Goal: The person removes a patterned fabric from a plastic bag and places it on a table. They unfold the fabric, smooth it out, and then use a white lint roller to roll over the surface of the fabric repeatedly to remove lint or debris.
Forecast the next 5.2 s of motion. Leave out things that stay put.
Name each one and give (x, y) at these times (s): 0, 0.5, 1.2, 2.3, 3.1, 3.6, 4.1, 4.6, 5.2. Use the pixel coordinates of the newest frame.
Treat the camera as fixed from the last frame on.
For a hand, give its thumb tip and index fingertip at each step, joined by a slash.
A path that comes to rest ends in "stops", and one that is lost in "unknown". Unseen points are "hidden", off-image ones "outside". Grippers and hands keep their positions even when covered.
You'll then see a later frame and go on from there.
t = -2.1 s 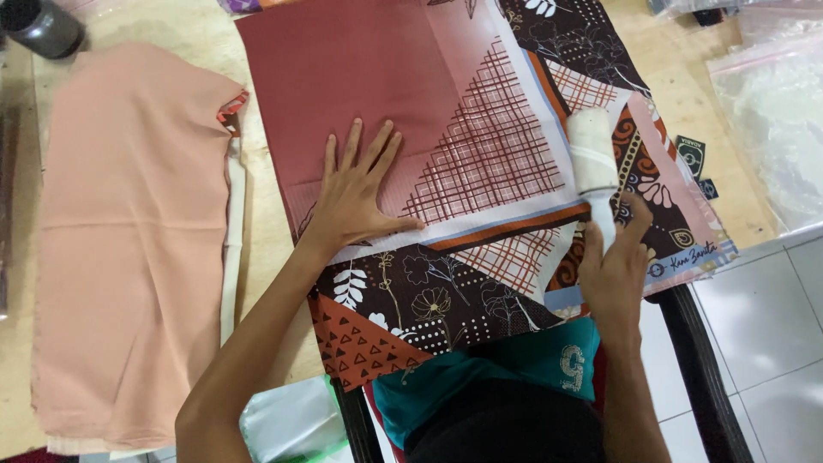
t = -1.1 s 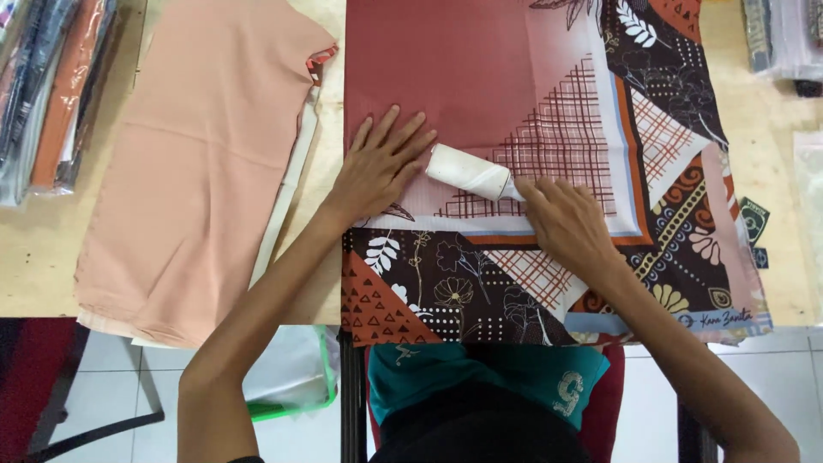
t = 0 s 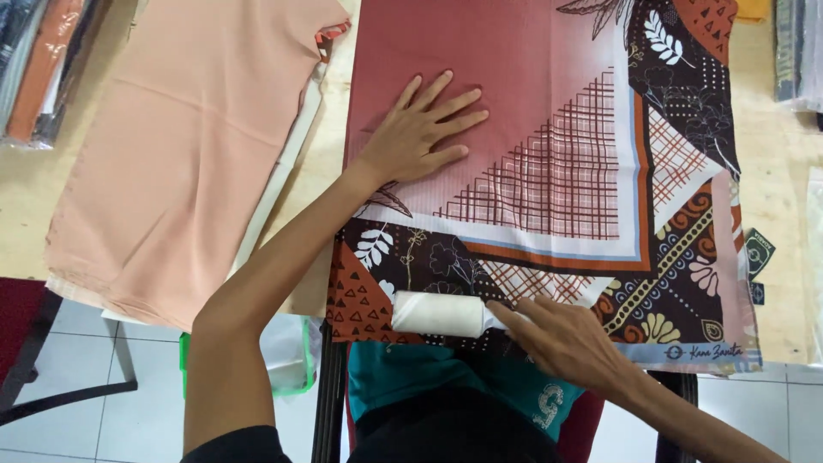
white lint roller: (455, 316) (449, 181) (400, 150) (395, 298) (420, 340) (473, 209) (513, 243) (590, 103) (524, 222)
left hand: (469, 152)/(488, 111) (431, 295)/(437, 238) (408, 294)/(423, 248) (405, 155)/(434, 129) (406, 157)/(433, 132) (437, 146)/(467, 125) (452, 160)/(469, 126) (478, 216)/(488, 131) (518, 156)/(544, 134)
right hand: (514, 327)/(498, 302) (491, 215)/(480, 188) (453, 174)/(435, 151) (452, 301)/(431, 284) (476, 328)/(456, 313) (521, 235)/(509, 213) (562, 255)/(551, 238) (618, 137)/(617, 115) (569, 244)/(557, 230)

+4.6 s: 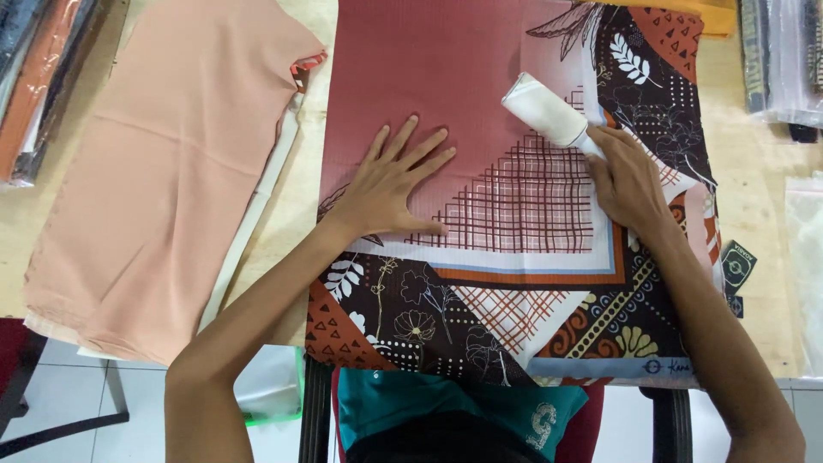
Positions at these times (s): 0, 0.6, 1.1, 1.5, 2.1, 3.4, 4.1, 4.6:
white lint roller: (559, 122) (499, 242) (534, 241) (524, 274) (526, 240) (522, 337) (678, 213) (701, 236)
left hand: (449, 238)/(457, 154) (487, 178)/(512, 155) (510, 180)/(531, 147) (533, 188)/(561, 148) (535, 189)/(564, 149) (536, 188)/(564, 150) (592, 186)/(621, 141) (601, 197)/(633, 149)
right hand: (588, 154)/(586, 133) (543, 263)/(532, 249) (586, 268)/(573, 244) (574, 301)/(557, 270) (575, 271)/(563, 239) (582, 361)/(563, 330) (694, 258)/(704, 239) (681, 301)/(705, 276)

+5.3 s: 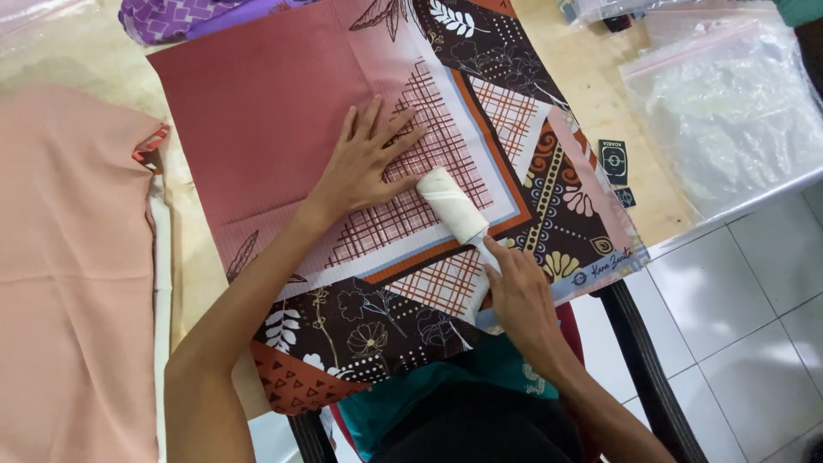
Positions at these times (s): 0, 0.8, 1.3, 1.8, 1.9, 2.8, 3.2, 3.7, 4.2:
white lint roller: (462, 219) (597, 160) (616, 158) (494, 278) (525, 266) (567, 267) (630, 286) (629, 291) (611, 281)
left hand: (424, 183)/(427, 130) (424, 213)/(424, 128) (420, 215)/(424, 130) (470, 322)/(474, 215) (470, 325)/(474, 216) (469, 328)/(470, 222) stops
right hand: (492, 261)/(491, 238) (584, 220)/(601, 191) (615, 213)/(627, 187) (511, 339)/(512, 313) (535, 328)/(538, 304) (585, 327)/(588, 307) (625, 343)/(640, 327) (605, 337)/(615, 332) (585, 314)/(581, 311)

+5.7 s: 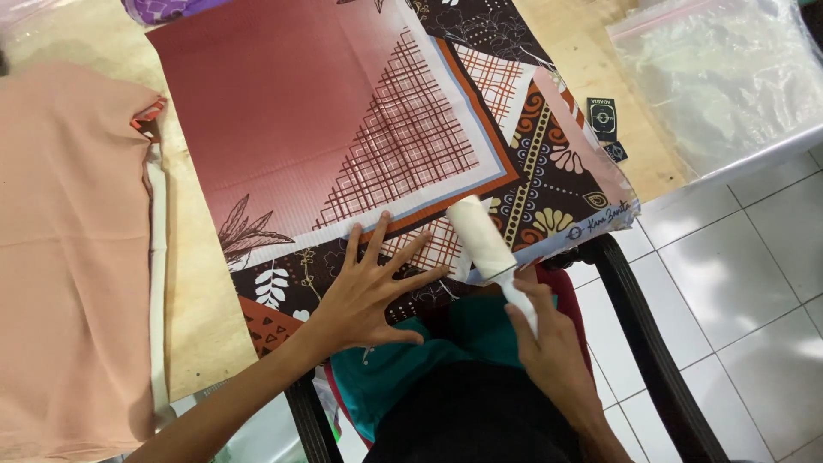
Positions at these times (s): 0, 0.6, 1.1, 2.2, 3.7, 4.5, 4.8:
white lint roller: (490, 253) (547, 218) (633, 179) (350, 351) (429, 269) (457, 228) (504, 239)
left hand: (428, 349)/(447, 266) (428, 350)/(447, 266) (428, 353)/(446, 267) (318, 172)/(323, 137) (334, 352)/(303, 254) (330, 355)/(312, 253) (331, 346)/(306, 253)
right hand: (517, 308)/(521, 287) (560, 278)/(566, 261) (629, 229)/(643, 219) (404, 320)/(372, 315) (450, 330)/(455, 305) (468, 285)/(478, 265) (500, 310)/(516, 290)

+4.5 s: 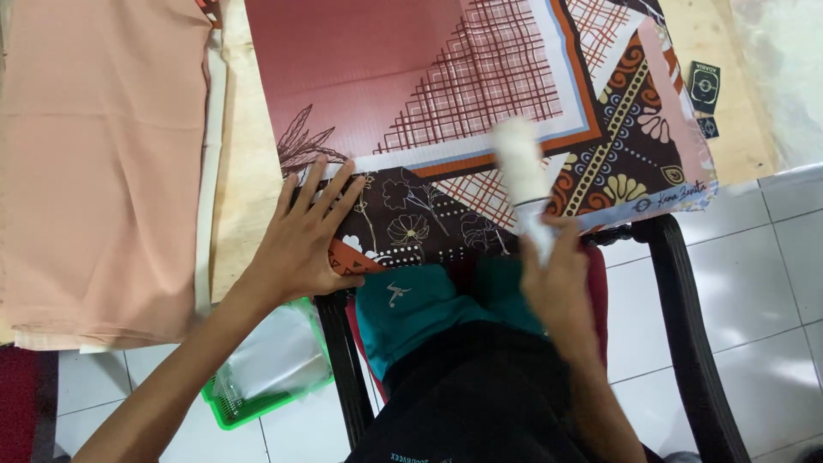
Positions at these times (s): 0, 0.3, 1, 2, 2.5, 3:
white lint roller: (526, 181) (572, 202) (505, 252) (588, 286) (562, 249) (547, 279)
left hand: (368, 288)/(369, 181) (377, 278)/(363, 179) (399, 229)/(399, 172) (398, 232)/(395, 161) (510, 217)/(527, 149) (513, 207)/(533, 137)
right hand: (525, 243)/(540, 224) (551, 273)/(572, 256) (506, 278)/(492, 271) (553, 311)/(546, 298) (564, 269)/(560, 257) (545, 306)/(555, 299)

